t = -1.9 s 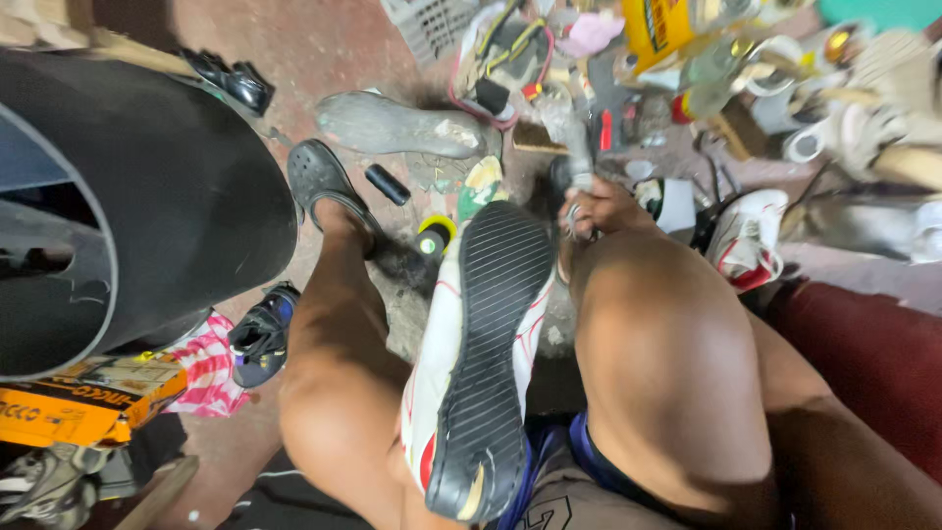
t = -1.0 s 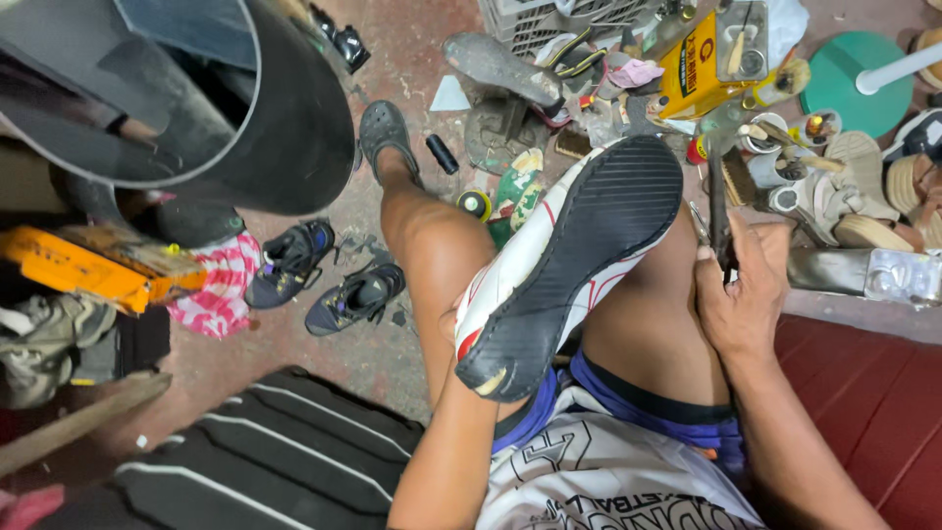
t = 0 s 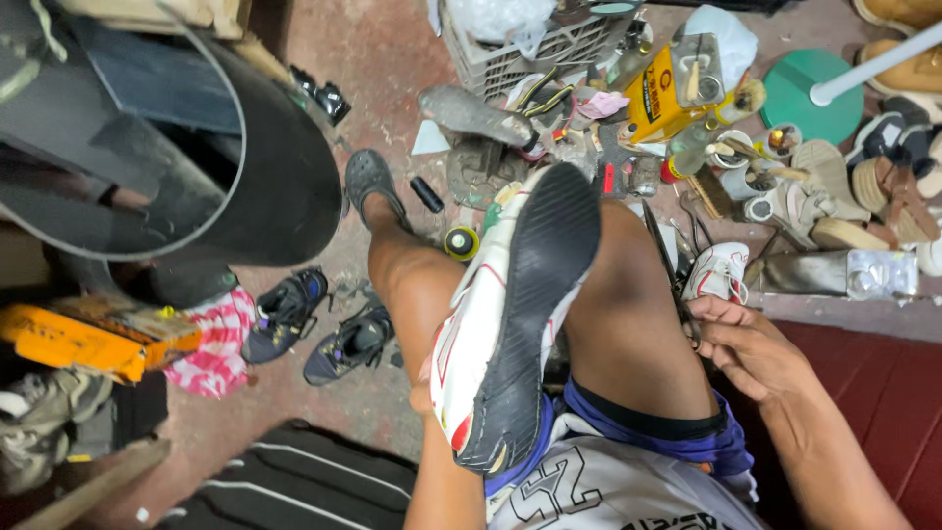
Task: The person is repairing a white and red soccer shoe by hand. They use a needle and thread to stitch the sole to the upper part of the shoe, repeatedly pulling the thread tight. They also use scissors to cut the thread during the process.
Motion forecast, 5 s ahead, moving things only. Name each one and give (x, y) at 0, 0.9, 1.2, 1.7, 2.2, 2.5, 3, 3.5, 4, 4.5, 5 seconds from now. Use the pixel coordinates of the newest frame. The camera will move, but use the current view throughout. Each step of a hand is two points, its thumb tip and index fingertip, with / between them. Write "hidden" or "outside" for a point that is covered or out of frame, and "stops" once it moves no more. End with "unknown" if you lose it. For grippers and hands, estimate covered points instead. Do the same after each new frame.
white and red soccer shoe: (515, 312) (527, 255) (504, 253) (492, 272) (478, 264) (484, 257) (497, 255) (516, 262) (518, 292) (441, 380) (510, 344)
large metal scissors: (674, 280) (645, 293) (564, 282) (574, 268) (734, 296) (662, 305) (633, 317) (691, 319) (619, 172) (543, 222) (576, 258)
left hand: (483, 338)/(496, 337) (565, 332)/(550, 323) (574, 365)/(555, 334) (548, 381)/(515, 371) (559, 353)/(519, 346) (578, 349)/(543, 334) (592, 356)/(553, 345) (580, 381)/(548, 337) (555, 382)/(518, 346) (287, 405)/(339, 348) (350, 299)/(417, 284)
right hand: (700, 333)/(690, 312) (663, 397)/(669, 386) (570, 384)/(564, 355) (576, 381)/(570, 335) (841, 377)/(826, 314) (773, 360)/(731, 318) (761, 364)/(710, 309) (819, 376)/(792, 330) (658, 248)/(619, 219) (583, 320)/(548, 258) (615, 341)/(593, 320)

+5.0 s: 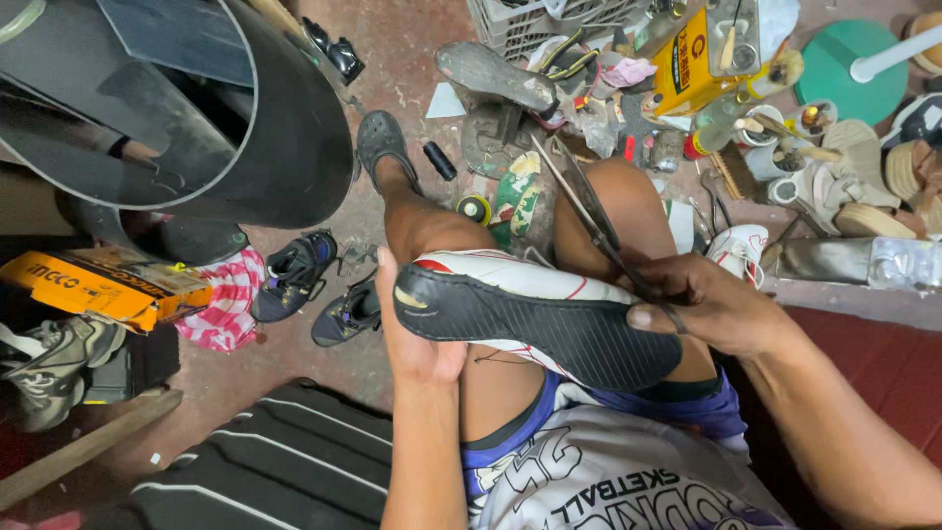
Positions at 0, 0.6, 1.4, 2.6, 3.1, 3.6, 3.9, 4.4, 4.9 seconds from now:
white and red soccer shoe: (533, 317) (579, 273) (534, 292) (531, 287) (546, 287) (477, 294) (509, 248) (534, 222) (530, 207)
large metal scissors: (603, 236) (673, 225) (592, 297) (599, 317) (686, 220) (645, 257) (652, 242) hidden hidden
black thread piece: (497, 358) (492, 327) (483, 282) (453, 262) hidden hidden hidden (452, 250) (452, 250)
left hand: (376, 260)/(444, 250) (496, 279)/(485, 268) (496, 276)/(490, 273) (499, 303)/(494, 304) (536, 305)/(490, 235) (454, 225)/(428, 220) (465, 204)/(465, 186) (504, 209)/(506, 200) (512, 213)/(509, 204)
right hand: (639, 319)/(616, 300) (659, 315)/(654, 312) (611, 362)/(619, 336) (679, 354)/(678, 367) (682, 254)/(680, 276) (638, 273)/(650, 283) (639, 266)/(650, 261) (638, 216)/(641, 218) (648, 211)/(650, 219)

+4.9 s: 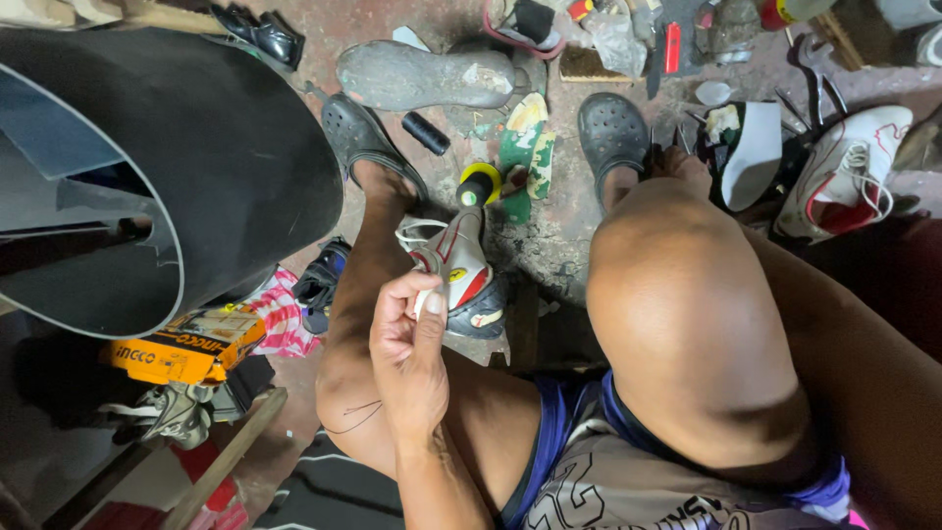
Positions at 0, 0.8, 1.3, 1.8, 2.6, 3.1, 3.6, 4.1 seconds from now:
white and red soccer shoe: (459, 280) (465, 325) (525, 450) (515, 463) (458, 455) (429, 396) (443, 378) (456, 370)
wooden-handled stitching awl: hidden hidden (584, 388) (568, 403) (572, 405) (528, 503) (515, 490) (530, 459)
left hand: (438, 297)/(434, 284) (359, 334)/(366, 281) (391, 362)/(429, 318) (367, 414)/(426, 359) (362, 497)/(426, 399) (383, 486)/(404, 383) (445, 466)/(452, 389) (467, 442)/(465, 378)
right hand: (667, 131)/(673, 138) (737, 154)/(741, 176) (548, 434)/(559, 384) (516, 443)/(541, 414) (582, 442)/(586, 443) (552, 515)/(519, 489) (551, 505)/(507, 480) (568, 476)/(523, 448)

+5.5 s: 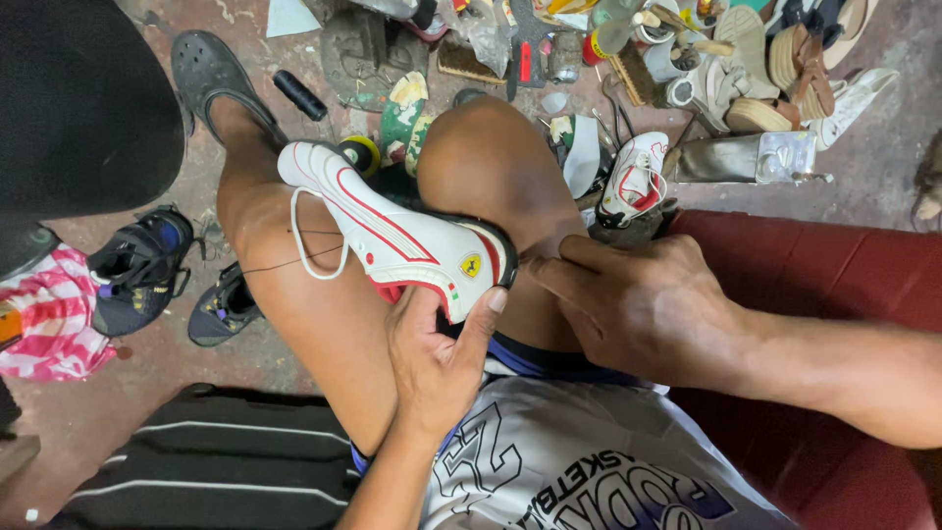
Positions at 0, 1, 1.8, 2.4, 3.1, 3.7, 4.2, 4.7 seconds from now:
white and red soccer shoe: (405, 236) (414, 234) (542, 10) (529, 12) outside (275, 15) outside outside
wooden-handled stitching awl: (530, 265) (518, 272) (607, 32) (594, 28) (502, 54) (431, 128) (543, 40) (529, 54)
black thread piece: (287, 261) (287, 261) (287, 261) (287, 261) (317, 327) (416, 220) (396, 259) (361, 287)
left hand: (495, 296)/(474, 276) (503, 294)/(480, 279) (222, 233)/(218, 223) (197, 431)/(174, 413) (233, 365)/(230, 369) (314, 252)/(299, 257) (125, 453)/(132, 459) (172, 435)/(177, 439)
right hand: (562, 300)/(535, 271) (536, 272)/(532, 238) (638, 23)/(612, 58) (613, 24)/(599, 41) (511, 60)/(507, 58) (427, 151)/(428, 146) (546, 60)/(545, 55) (533, 81)/(533, 68)

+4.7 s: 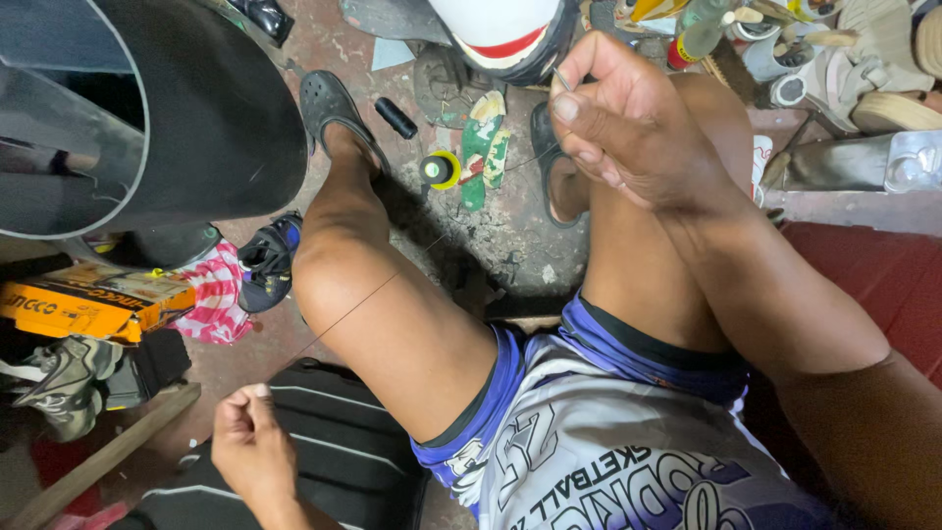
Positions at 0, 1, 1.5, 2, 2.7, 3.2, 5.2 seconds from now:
white and red soccer shoe: (508, 35) (442, 33) (414, 119) (495, 226) (475, 252) (478, 242) (474, 252)
wooden-handled stitching awl: (561, 79) (547, 122) (571, 155) (613, 248) (597, 279) (599, 266) hidden
black thread piece: (397, 274) (434, 291) (444, 343) (412, 321) (415, 319) (416, 314) (616, 239)
left hand: (259, 389)/(263, 393) (336, 381)/(340, 384) (276, 378)/(282, 374) (487, 299)/(494, 285) (524, 306)/(528, 327) (529, 300)/(536, 306) (520, 300)/(530, 294)
right hand: (563, 103)/(566, 91) (546, 135)/(551, 132) (556, 170)/(551, 160) (633, 256)/(629, 247) (615, 290)/(610, 277) (636, 293)/(619, 264) unknown

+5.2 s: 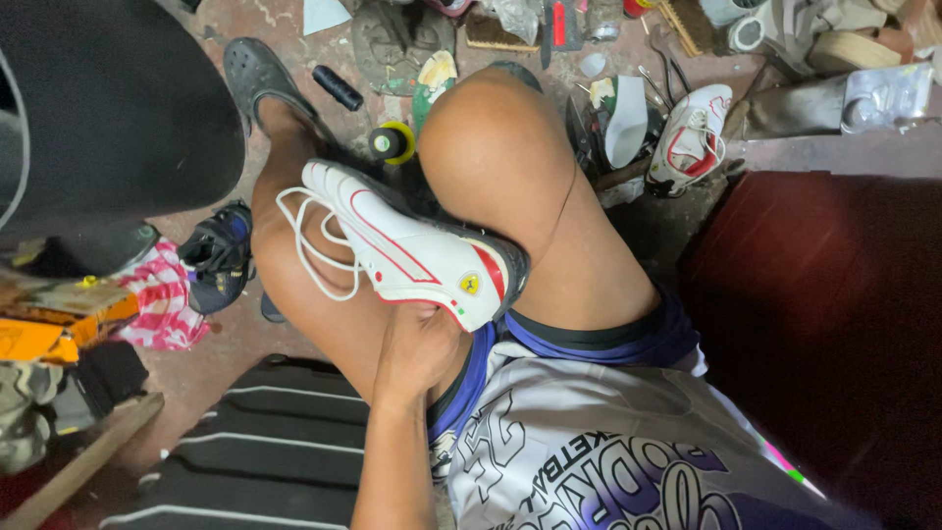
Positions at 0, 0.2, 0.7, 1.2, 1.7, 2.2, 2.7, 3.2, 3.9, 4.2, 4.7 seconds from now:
white and red soccer shoe: (415, 247) (413, 256) (404, 258) (411, 253) (411, 251) (425, 264) (426, 259) (423, 270) (420, 258) stops
wooden-handled stitching awl: hidden hidden (518, 234) (485, 323) (506, 307) (524, 281) (517, 292) (524, 292) (531, 278) (520, 276) (508, 277)
black thread piece: (559, 218) (549, 217) (534, 234) (562, 218) (563, 213) (560, 210) (576, 203) (563, 208) (572, 199) (565, 185) (556, 186)
left hand: (470, 292)/(482, 283) (456, 297)/(463, 283) (458, 305)/(447, 276) (389, 338)/(362, 246) (447, 335)/(441, 278) (519, 332)/(485, 311) (516, 330)/(489, 300) (520, 353)/(488, 303) (414, 310)/(439, 306) (439, 307)/(440, 328) (457, 292)/(452, 316)

